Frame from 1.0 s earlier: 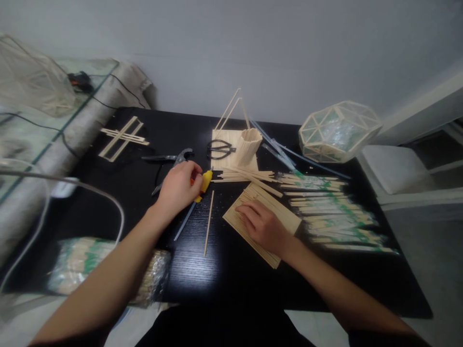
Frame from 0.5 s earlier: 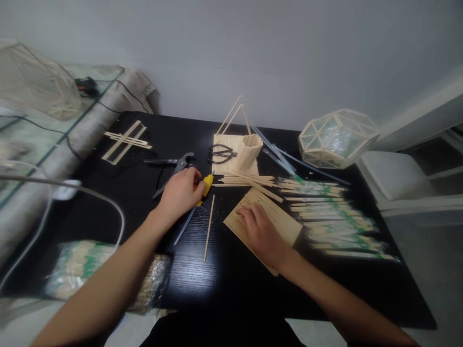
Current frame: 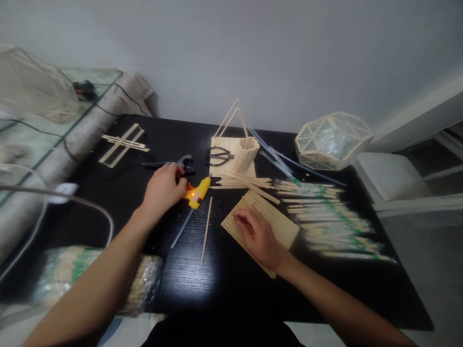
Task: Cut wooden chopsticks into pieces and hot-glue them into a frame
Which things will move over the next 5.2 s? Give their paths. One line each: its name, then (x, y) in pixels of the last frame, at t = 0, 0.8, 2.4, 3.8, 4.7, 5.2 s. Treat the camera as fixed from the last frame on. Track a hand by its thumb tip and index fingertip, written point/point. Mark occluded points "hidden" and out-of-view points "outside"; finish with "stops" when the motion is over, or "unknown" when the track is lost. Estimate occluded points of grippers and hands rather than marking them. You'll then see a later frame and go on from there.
yellow hot glue gun: (198, 193) (201, 189) (174, 172) (174, 165) (203, 197) (206, 201)
left hand: (181, 179)/(182, 175) (187, 198)/(193, 189) (176, 183)/(177, 174) (186, 168)/(175, 170) (210, 205)/(203, 212) (212, 208)/(204, 217)
right hand: (239, 220)/(232, 218) (238, 214)/(240, 206) (235, 219)/(237, 205) stops

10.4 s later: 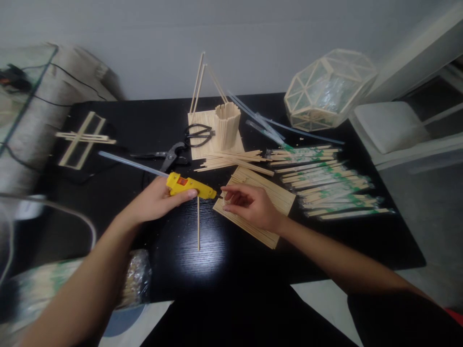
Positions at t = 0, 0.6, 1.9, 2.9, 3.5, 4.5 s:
yellow hot glue gun: (190, 186) (189, 185) (188, 185) (161, 162) (162, 163) (160, 166)
long wooden chopstick: (198, 219) (198, 219) (198, 219) (198, 219) (198, 219) (209, 221)
left hand: (197, 194)/(186, 200) (197, 192)/(185, 199) (195, 191)/(184, 199) (163, 174)/(157, 160) (159, 167)/(160, 161) (217, 191)/(213, 196)

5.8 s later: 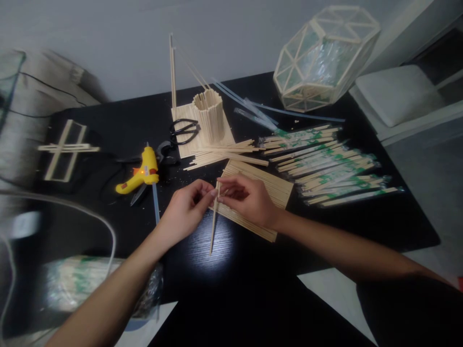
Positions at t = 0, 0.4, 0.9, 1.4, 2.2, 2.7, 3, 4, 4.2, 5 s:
short cut chopstick piece: (219, 190) (219, 189) (218, 190) (217, 190) (217, 191) (218, 191) (217, 191) (214, 187) (216, 186) (208, 188)
long wooden chopstick: (215, 218) (214, 220) (215, 222) (216, 222) (215, 223) (214, 223) (215, 224) (213, 218) (216, 216) (234, 207)
left hand: (218, 191)/(215, 198) (218, 191)/(215, 198) (220, 193)/(215, 199) (218, 192)/(215, 198) (219, 193)/(215, 198) (220, 193)/(216, 198) (220, 195)/(215, 199) (213, 187)/(212, 193) (214, 189)/(214, 192) (203, 183)/(201, 185)
right hand: (216, 201)/(216, 183) (218, 202)/(218, 177) (216, 202)/(216, 182) (216, 203)/(214, 182) (216, 204)/(215, 181) (216, 205)/(215, 183) (215, 205)/(214, 184) (213, 204)/(220, 196) (210, 211)/(212, 203) (213, 203)/(217, 202)

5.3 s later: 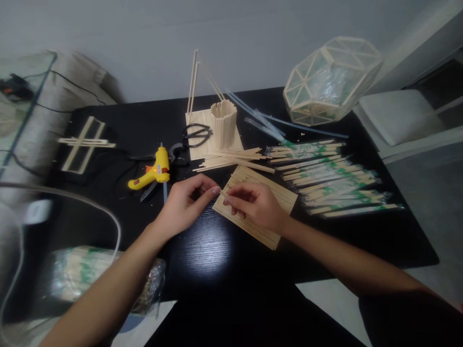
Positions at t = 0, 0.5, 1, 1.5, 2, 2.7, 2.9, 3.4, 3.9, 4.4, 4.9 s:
right hand: (223, 202)/(225, 199) (223, 202)/(227, 202) (226, 195)/(224, 207) (226, 197)/(223, 208) (228, 195)/(223, 205) (228, 193)/(221, 209) (227, 195)/(223, 210) (227, 197)/(227, 211) (227, 198)/(228, 211) (227, 197)/(222, 209) (226, 198)/(227, 210)

